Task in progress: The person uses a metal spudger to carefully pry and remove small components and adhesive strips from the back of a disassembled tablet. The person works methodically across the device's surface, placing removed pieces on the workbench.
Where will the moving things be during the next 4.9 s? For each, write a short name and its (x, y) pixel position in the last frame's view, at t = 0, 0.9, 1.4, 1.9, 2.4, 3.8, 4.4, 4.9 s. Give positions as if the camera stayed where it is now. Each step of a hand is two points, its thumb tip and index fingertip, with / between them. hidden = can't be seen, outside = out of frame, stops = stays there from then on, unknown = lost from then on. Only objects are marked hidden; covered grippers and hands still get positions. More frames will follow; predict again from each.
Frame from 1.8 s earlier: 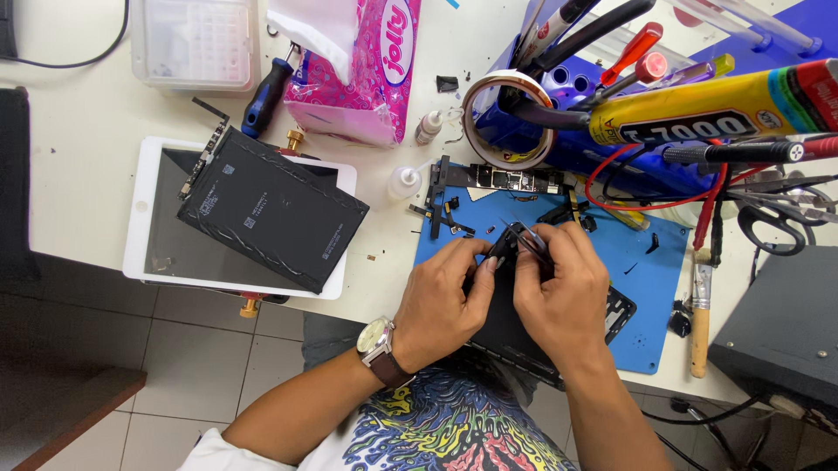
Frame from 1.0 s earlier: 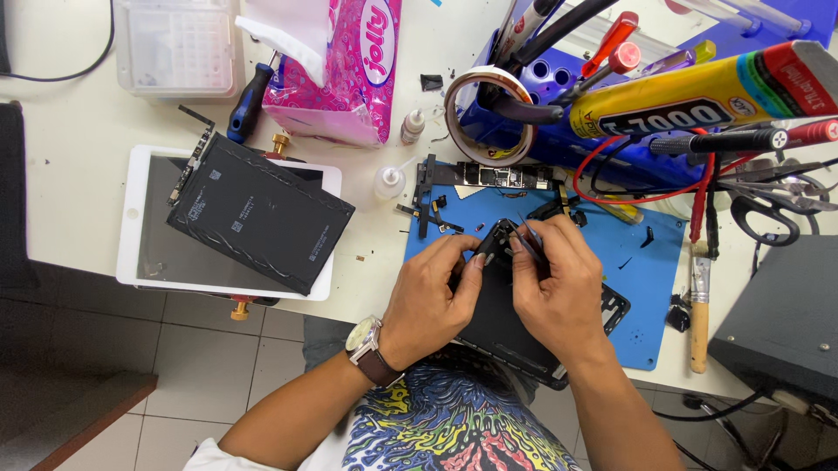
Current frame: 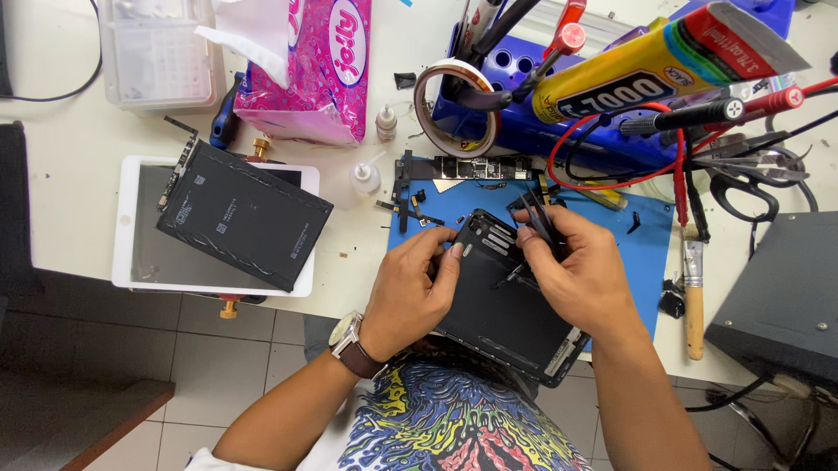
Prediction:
dark tablet back housing: (504, 301) (508, 307) (512, 295) (504, 287) (490, 304) (489, 308) (502, 300) (502, 297)
dark blue metal tweezers: (541, 222) (581, 229) (596, 237) (589, 252) (562, 253) (581, 243) (628, 226) (623, 228)
small black flex cable strip: (508, 275) (508, 275) (508, 275) (508, 275) (532, 247) (550, 234) (591, 235) (584, 234)
left hand: (460, 246)/(463, 238) (462, 244)/(474, 238) (457, 234)/(472, 227) (455, 225)/(471, 225) (434, 240)/(448, 236) (436, 240)/(447, 236) (452, 237)/(457, 226) (459, 227)/(457, 219)
right hand: (525, 229)/(512, 219) (562, 237)/(557, 228) (569, 242)/(565, 231) (554, 249)/(558, 237) (550, 254)/(548, 248) (569, 243)/(562, 229) (596, 242)/(595, 240) (597, 250)/(576, 254)

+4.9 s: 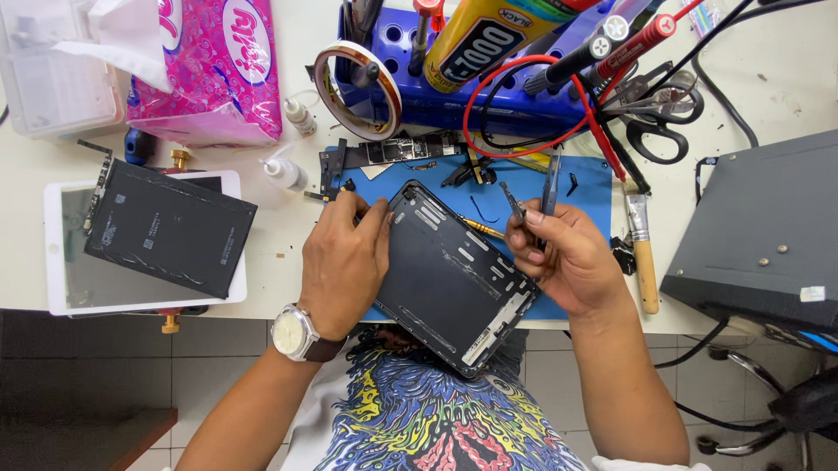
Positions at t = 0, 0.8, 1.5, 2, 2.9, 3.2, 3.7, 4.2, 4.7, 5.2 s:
dark tablet back housing: (445, 277) (447, 295) (447, 295) (447, 295) (447, 295) (447, 295) (447, 295) (447, 277) (443, 278) (437, 288)
dark blue metal tweezers: (550, 190) (519, 233) (515, 225) (514, 221) (513, 214) (509, 217) (508, 215) (551, 207) (472, 207) (428, 206)
small black flex cable strip: (512, 201) (480, 247) (470, 243) (470, 244) (475, 247) (471, 246) (469, 243) (518, 195) (523, 196) (527, 196)
left hand: (386, 211)/(385, 204) (469, 224)/(482, 227) (454, 211)/(465, 224) (457, 217)/(466, 229) (466, 224)/(469, 236) (461, 218)/(461, 237) (461, 217)/(465, 235) (412, 215)/(405, 194) (382, 234)/(371, 219) (387, 235)/(382, 222)
right hand: (529, 215)/(510, 223) (496, 254)/(493, 261) (498, 245)/(484, 243) (490, 247)/(482, 245) (500, 241)/(481, 246) (496, 252)/(477, 245) (488, 238)/(478, 246) (535, 209)/(531, 213) (460, 212)/(455, 194) (417, 204)/(423, 193)

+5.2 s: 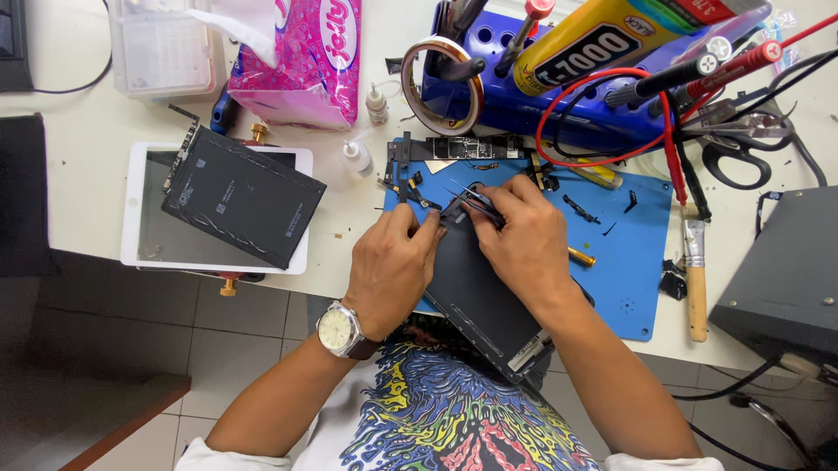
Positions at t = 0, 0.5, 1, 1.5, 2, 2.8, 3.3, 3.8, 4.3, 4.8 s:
dark tablet back housing: (482, 288) (481, 286) (501, 305) (507, 313) (494, 303) (529, 326) (526, 329) (525, 328) (524, 327) (520, 322)
dark blue metal tweezers: (482, 207) (489, 209) (544, 254) (552, 269) (511, 243) (587, 232) (589, 230) (585, 230) (583, 234) (578, 239)
left hand: (441, 230)/(437, 217) (442, 235)/(441, 223) (485, 262)/(501, 225) (490, 264)/(513, 229) (474, 244)/(494, 218) (456, 213)/(481, 194) (460, 213)/(482, 195) (462, 213)/(484, 195) stops
right hand: (472, 204)/(479, 194) (483, 206)/(482, 204) (526, 238)/(531, 235) (527, 240)/(531, 237) (506, 224)/(507, 222) (561, 264)/(544, 244) (555, 263)/(540, 241) stops

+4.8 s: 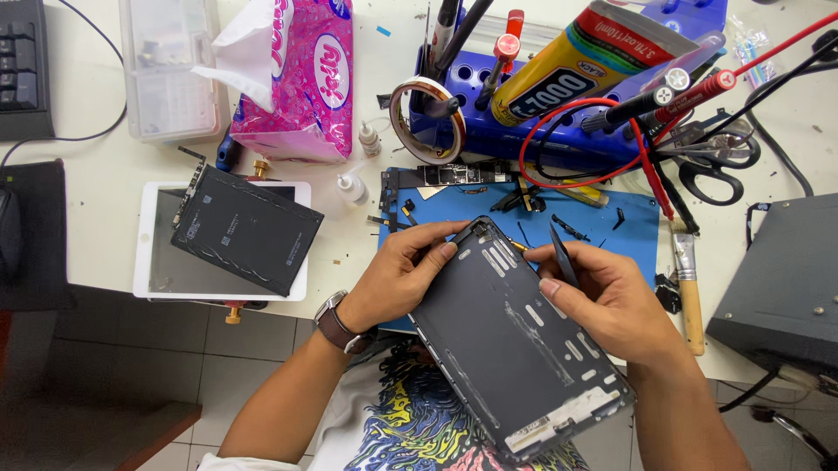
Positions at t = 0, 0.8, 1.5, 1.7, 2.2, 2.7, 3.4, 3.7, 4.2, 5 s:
dark tablet back housing: (511, 340) (503, 310) (489, 310) (497, 312) (482, 299) (484, 281) (484, 281) (483, 283) (479, 282) (474, 294)
dark blue metal tweezers: (563, 258) (520, 213) (579, 238) (570, 240) (569, 227) (562, 215) (603, 236) stops
gold precision screwdriver: (521, 247) (521, 247) (521, 247) (521, 247) (554, 254) (546, 223) (548, 235) stops
left hand: (455, 241)/(475, 220) (454, 236)/(473, 216) (433, 250)/(448, 230) (436, 251)/(449, 232) (421, 242)/(433, 224) (412, 232)/(424, 213) (414, 233)/(423, 216) (413, 240)/(423, 221) (411, 239)/(420, 218) (400, 263)/(404, 239)
right hand: (543, 282)/(527, 257) (497, 218)/(493, 216) (581, 247)/(575, 233) (583, 248)/(581, 231) (565, 261)/(560, 256) (568, 231)/(570, 231) (550, 292)/(548, 290) (546, 288)/(544, 288) (544, 284)/(544, 286) (542, 282)/(542, 286)

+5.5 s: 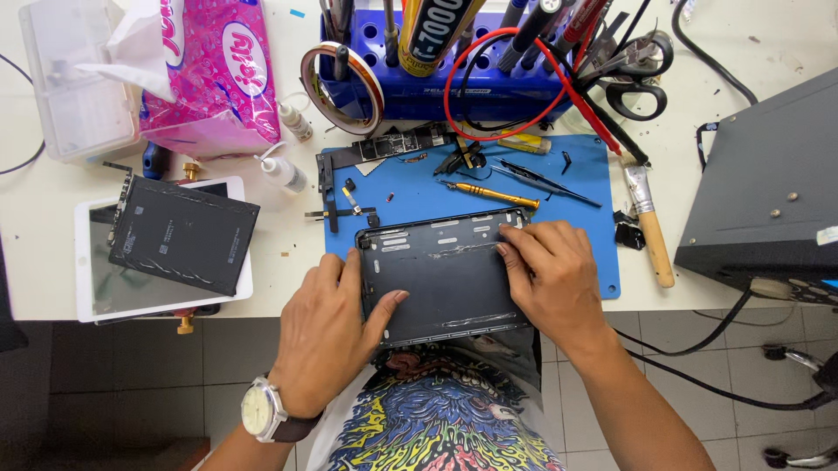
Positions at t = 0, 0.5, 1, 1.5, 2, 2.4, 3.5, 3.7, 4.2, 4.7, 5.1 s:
dark tablet back housing: (443, 277) (455, 275) (451, 274) (450, 291) (457, 259) (438, 266) (459, 282) (461, 276) (544, 240) (519, 291) (518, 298)
dark blue metal tweezers: (553, 187) (535, 175) (557, 217) (554, 250) (574, 272) (519, 309) (513, 351) (505, 338) (632, 277) (606, 314) (690, 312)
left hand: (402, 295)/(355, 251) (456, 310)/(441, 260) (472, 334)/(492, 295) (443, 363)/(482, 350) (498, 403)/(486, 329) (450, 350)/(478, 306) (408, 305)/(401, 269) (408, 309)/(398, 272) (503, 378)/(476, 274) (466, 356)/(496, 337) (417, 326)/(481, 327)
right hand: (499, 245)/(501, 232) (550, 187)/(554, 173) (547, 228)/(553, 192) (546, 262)/(549, 262) (551, 300)/(548, 288) (498, 349)/(505, 329) (535, 330)/(526, 291) (532, 312)/(509, 286) (578, 287)/(601, 267) (544, 334)/(581, 287) (624, 322)/(653, 302)

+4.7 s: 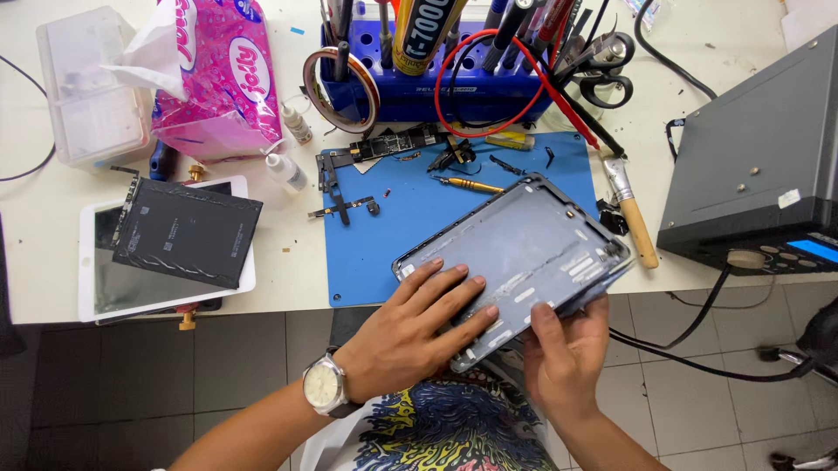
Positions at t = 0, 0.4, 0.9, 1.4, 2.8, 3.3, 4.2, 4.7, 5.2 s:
dark tablet back housing: (513, 268) (513, 277) (485, 246) (484, 236) stops
dark blue metal tweezers: (596, 288) (673, 280) (602, 278) (545, 267) (459, 286) (459, 281) (456, 282) (475, 269) (461, 284)
left hand: (466, 331)/(494, 310) (417, 311)/(479, 302) (400, 296)/(449, 251) (446, 312)/(443, 241) (450, 300)/(440, 238) stops
right hand: (539, 309)/(572, 265) (614, 294)/(638, 274) (569, 284)/(581, 277) (546, 281)/(549, 262) (461, 303)/(479, 313) (462, 298)/(468, 292) (462, 297)/(468, 290) (475, 287)/(483, 277) (466, 302)/(476, 289)

